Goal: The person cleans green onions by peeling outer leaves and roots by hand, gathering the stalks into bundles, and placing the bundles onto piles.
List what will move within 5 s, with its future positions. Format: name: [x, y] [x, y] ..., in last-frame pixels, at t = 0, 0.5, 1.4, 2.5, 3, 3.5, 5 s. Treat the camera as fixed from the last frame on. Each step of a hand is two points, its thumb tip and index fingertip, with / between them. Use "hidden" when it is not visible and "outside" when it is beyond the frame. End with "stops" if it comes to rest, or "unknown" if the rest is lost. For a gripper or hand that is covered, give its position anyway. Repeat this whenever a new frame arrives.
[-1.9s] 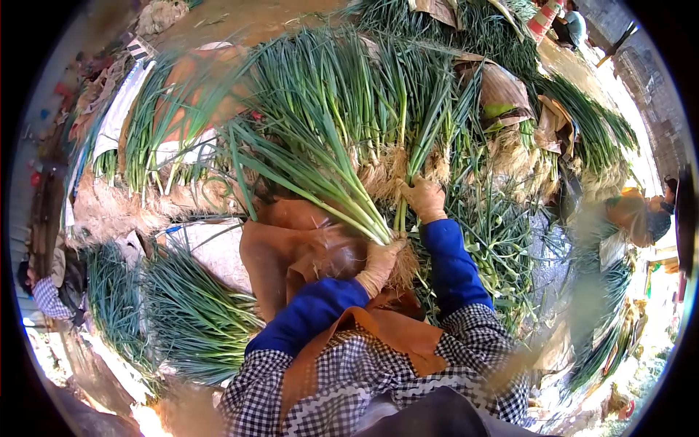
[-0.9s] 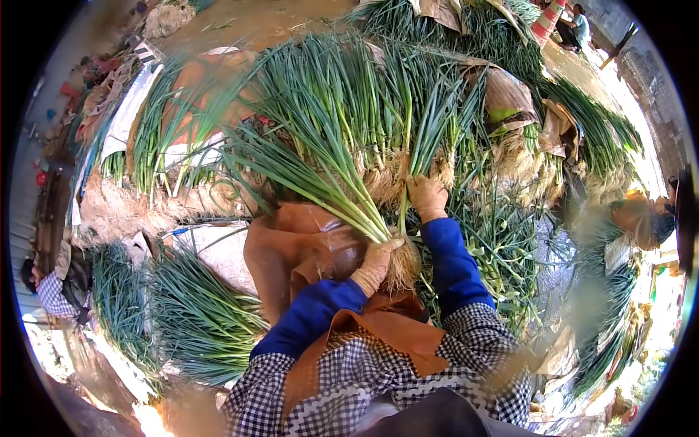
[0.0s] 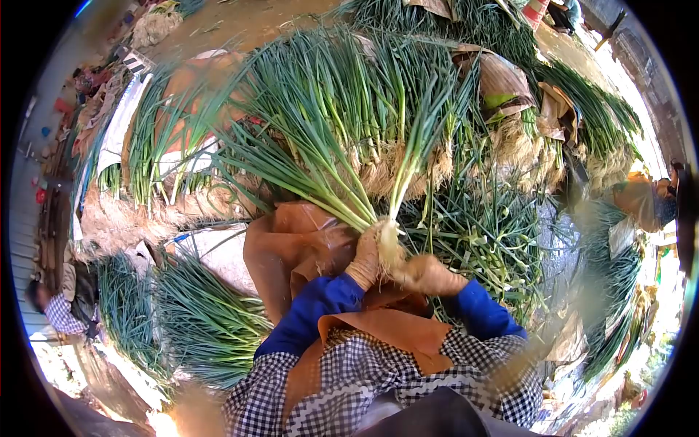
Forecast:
single green onion: hidden [420, 154] [409, 176] [416, 199] [415, 187] [404, 178] hidden
left hand: [385, 222]/[393, 221] [384, 223]/[390, 220] [382, 224]/[388, 219] [389, 228]/[402, 220] [404, 241]/[407, 230] [396, 233]/[397, 223] [405, 236]/[408, 227]
right hand: [404, 266]/[414, 271] [416, 167]/[406, 168] [391, 218]/[391, 220] [455, 249]/[448, 265] [415, 236]/[404, 231] [445, 260]/[446, 247] [404, 182]/[408, 186]

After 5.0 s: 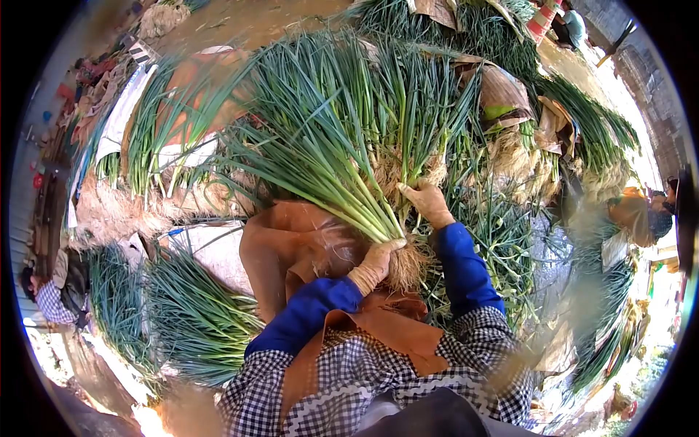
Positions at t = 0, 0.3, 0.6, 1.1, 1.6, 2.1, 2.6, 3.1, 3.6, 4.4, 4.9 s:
bunch of green onions: [341, 188] [335, 186] [339, 183] [341, 183] [333, 190] [334, 188] [333, 185] [333, 182] [335, 186] [333, 201] [327, 194]
left hand: [401, 241]/[404, 233] [387, 231]/[394, 229] [386, 232]/[395, 229] [389, 236]/[397, 232] [382, 233]/[392, 228] [376, 232]/[392, 227] [377, 234]/[393, 224] [370, 227]/[383, 224] [372, 231]/[386, 228] [391, 250]/[396, 236] [391, 241]/[400, 239]
right hand: [403, 187]/[406, 192] [407, 236]/[403, 233] [455, 250]/[454, 247] [416, 180]/[413, 185] [402, 203]/[407, 211] [407, 202]/[403, 201] [411, 176]/[407, 178] [413, 246]/[411, 257] [405, 215]/[402, 218] [399, 192]/[393, 185] [410, 173]/[417, 180]

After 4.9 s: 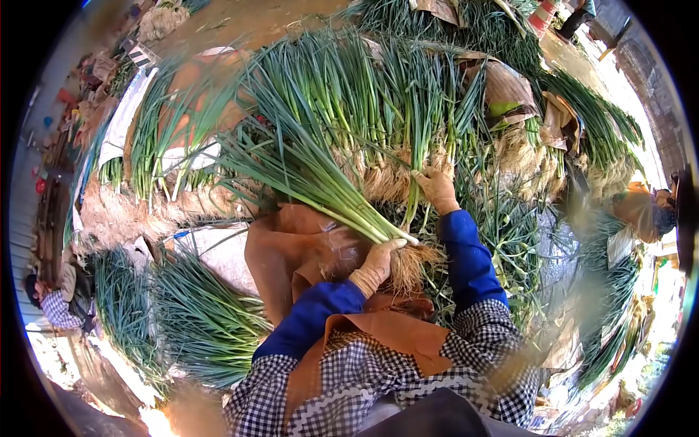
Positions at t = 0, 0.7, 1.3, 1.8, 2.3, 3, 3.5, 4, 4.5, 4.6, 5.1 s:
bunch of green onions: [333, 194] [329, 197] [333, 195] [337, 197] [335, 197] [329, 178] [347, 200] [341, 196] [339, 193] [335, 192] [333, 193]
left hand: [398, 241]/[407, 239] [401, 241]/[410, 231] [403, 239]/[408, 233] [396, 233]/[400, 226] [391, 234]/[398, 226] [370, 228]/[378, 204] [412, 249]/[417, 241] [396, 238]/[404, 230] [378, 241]/[386, 232] [378, 242]/[384, 234] [366, 237]/[374, 228]
right hand: [417, 172]/[423, 179] [419, 170]/[420, 170] [407, 167]/[412, 172] [415, 222]/[418, 232] [438, 209]/[429, 209] [441, 154]/[446, 158] [416, 209]/[420, 206] [444, 234]/[448, 247] [404, 158]/[387, 159] [387, 170]/[378, 163] [486, 250]/[480, 264]

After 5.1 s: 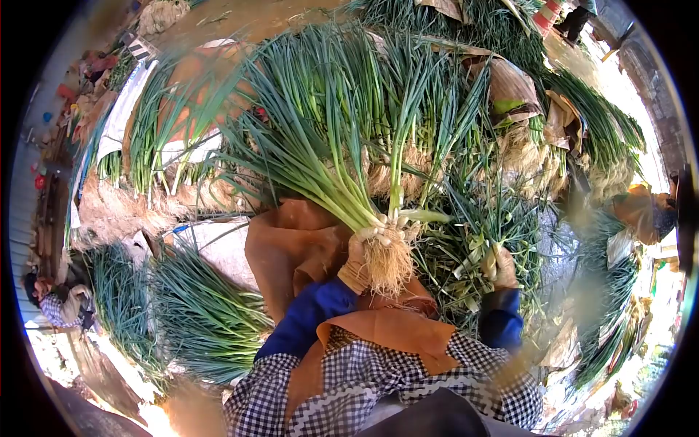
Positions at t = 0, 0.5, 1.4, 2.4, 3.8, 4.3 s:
bunch of green onions: [339, 188] [339, 182] [336, 171] [332, 178] [337, 187] [337, 188]
single green onion: [442, 158] [442, 158] [442, 158] [449, 161] [422, 166] [431, 178]
left hand: [372, 233]/[379, 224] [381, 228]/[392, 225] [367, 220]/[385, 207] [371, 232]/[384, 223] [385, 232]/[398, 233] [377, 234]/[387, 232]
right hand: [490, 248]/[484, 261] [395, 202]/[407, 207] [443, 260]/[449, 265] [423, 199]/[421, 201] [482, 247]/[492, 250] [422, 234]/[427, 242]

